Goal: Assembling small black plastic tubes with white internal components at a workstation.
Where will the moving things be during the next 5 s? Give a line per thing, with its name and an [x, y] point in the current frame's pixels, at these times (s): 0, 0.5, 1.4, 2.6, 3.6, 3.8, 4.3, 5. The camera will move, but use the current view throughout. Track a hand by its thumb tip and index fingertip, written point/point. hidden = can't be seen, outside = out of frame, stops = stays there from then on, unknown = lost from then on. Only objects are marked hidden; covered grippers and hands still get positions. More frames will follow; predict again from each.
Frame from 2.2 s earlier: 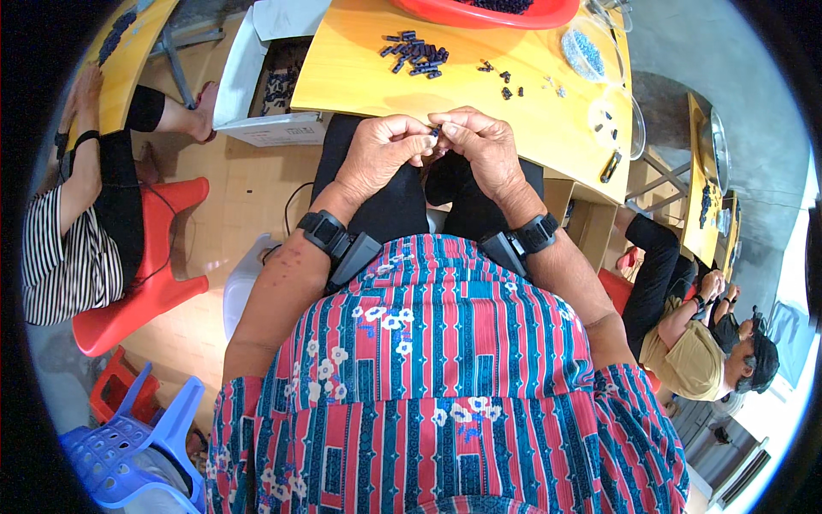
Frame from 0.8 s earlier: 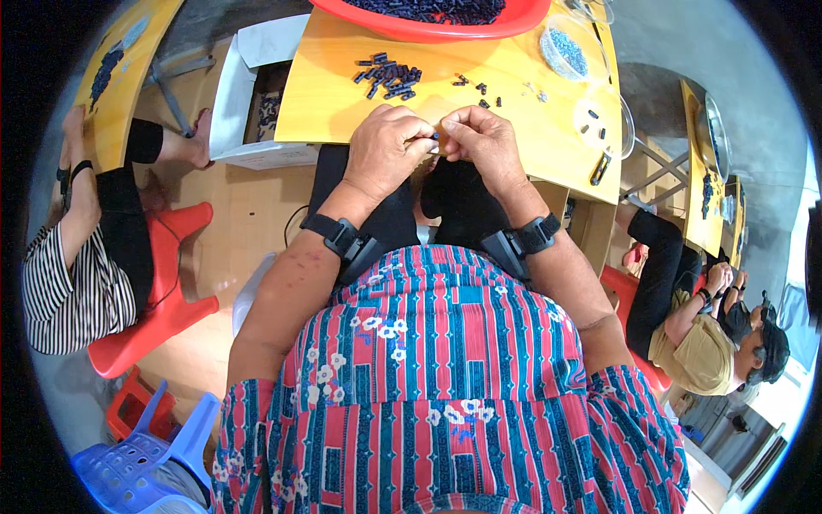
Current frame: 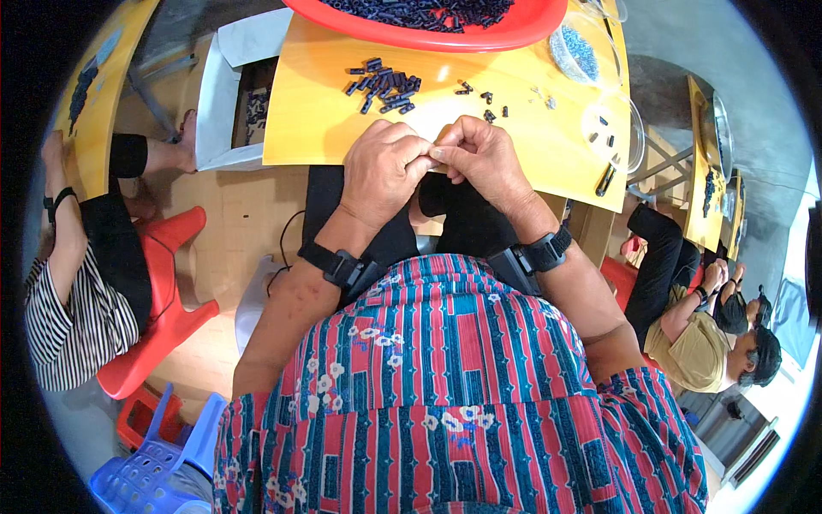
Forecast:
small dark plastic tube: hidden hidden hidden hidden [434, 97] [436, 109] [436, 144] [420, 143]
left hand: [430, 160]/[426, 154] [429, 165]/[423, 158] [414, 158]/[410, 159] [398, 182]/[394, 177] [403, 183]/[400, 179] [402, 179]/[400, 175] [406, 169]/[406, 164] [411, 146]/[417, 147]
right hand: [433, 150]/[443, 152] [426, 156]/[447, 161] [430, 154]/[417, 147] [470, 108]/[466, 102] [443, 101]/[438, 94] [444, 112]/[440, 104] [438, 147]/[435, 145] [431, 151]/[423, 141]

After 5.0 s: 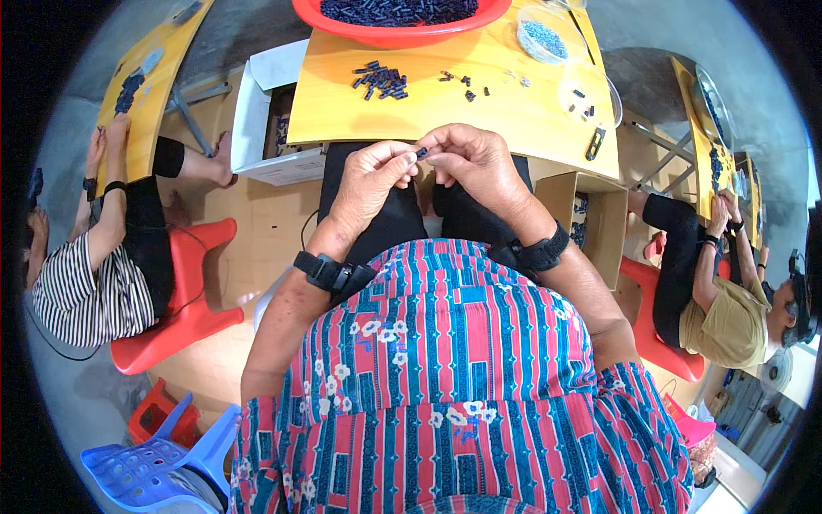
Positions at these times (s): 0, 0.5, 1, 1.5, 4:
small dark plastic tube: [420, 153] [424, 157] [421, 170] [411, 174] [408, 170]
left hand: [411, 156]/[418, 157] [414, 161]/[422, 161] [420, 178]/[418, 172] [406, 182]/[405, 173] [403, 178]/[401, 170]
right hand: [431, 159]/[422, 150] [434, 157]/[428, 153] [451, 148]/[450, 141] [500, 107]/[505, 103] [522, 118]/[521, 116]

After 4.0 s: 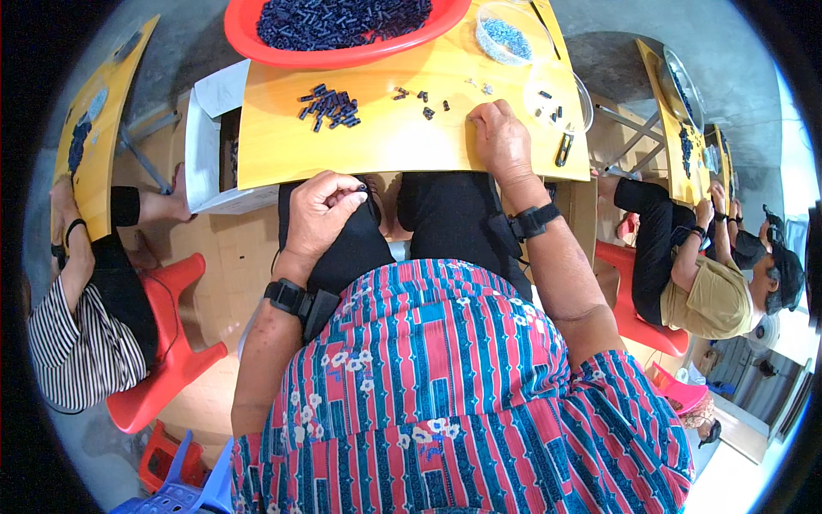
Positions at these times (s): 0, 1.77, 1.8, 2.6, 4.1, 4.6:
tiny black insert piece: [446, 105] [446, 105] [446, 105] [446, 105] hidden [380, 174]
right hand: [475, 120]/[474, 118] [376, 177]/[365, 169] [377, 176]/[365, 169] [383, 187]/[367, 180] [455, 133]/[456, 131] [392, 168]/[383, 161]

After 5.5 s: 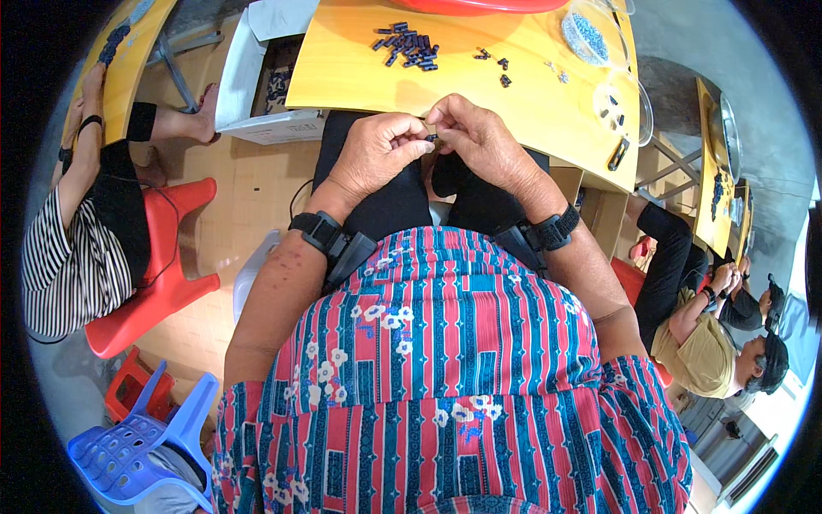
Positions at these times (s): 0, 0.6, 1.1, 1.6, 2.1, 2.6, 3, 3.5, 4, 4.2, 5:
small dark plastic tube: [430, 137] [432, 141] [427, 140] [429, 128] [425, 129] [426, 130] [424, 129] [425, 126] [457, 110] [461, 114] [456, 132]
left hand: [426, 148]/[418, 141] [427, 150]/[419, 143] [421, 148]/[420, 140] [421, 138]/[419, 136] [423, 143]/[418, 139] [424, 144]/[417, 142] [423, 139]/[418, 141] [424, 135]/[416, 135] [451, 116]/[445, 109] [454, 118]/[450, 111] [451, 141]/[447, 136]
right hand: [439, 129]/[432, 122] [443, 135]/[435, 126] [431, 127]/[429, 119] [439, 123]/[424, 116] [437, 122]/[423, 118] [437, 123]/[423, 120] [433, 130]/[421, 121] [436, 131]/[421, 118] [472, 102]/[467, 99] [472, 103]/[470, 107] [455, 132]/[463, 137]

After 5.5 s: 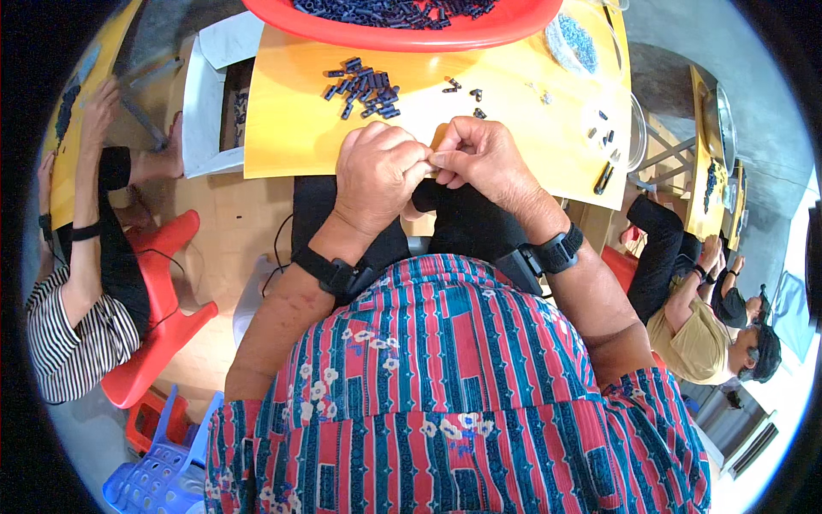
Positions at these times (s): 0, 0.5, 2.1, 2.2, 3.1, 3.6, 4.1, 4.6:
left hand: [431, 164]/[421, 161] [430, 146]/[423, 140] [414, 146]/[407, 146] [413, 146]/[407, 145] [392, 158]/[388, 154] stops
right hand: [429, 156]/[442, 160] [428, 136]/[443, 139] [429, 143]/[420, 140] [431, 142]/[424, 139] [478, 95]/[476, 88] [424, 89]/[423, 80] [417, 92]/[418, 89] [407, 94]/[409, 92]

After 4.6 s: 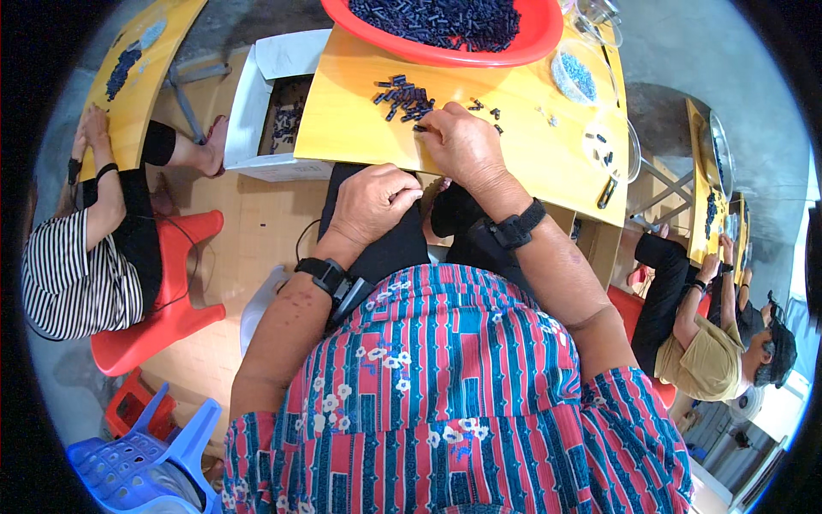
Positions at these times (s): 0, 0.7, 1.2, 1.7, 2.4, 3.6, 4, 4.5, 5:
small dark plastic tube: [421, 127] [432, 155] [428, 163] [423, 173] [431, 194] hidden [424, 188] stops
tiny black insert piece: hidden [487, 120] [487, 120] [487, 120] [487, 120] [481, 136] [477, 132] [468, 126] [464, 122]
left hand: [416, 192]/[412, 188] [410, 177]/[413, 166] [412, 173]/[414, 174] [412, 165]/[421, 165] [418, 204]/[419, 198] unknown
right hand: [428, 132]/[429, 130] [436, 155]/[439, 145] [429, 173]/[426, 162] [426, 172]/[422, 159] [429, 199]/[424, 192] [484, 143]/[487, 136] [484, 141]/[484, 131] [462, 134]/[471, 124] [463, 132]/[469, 125]

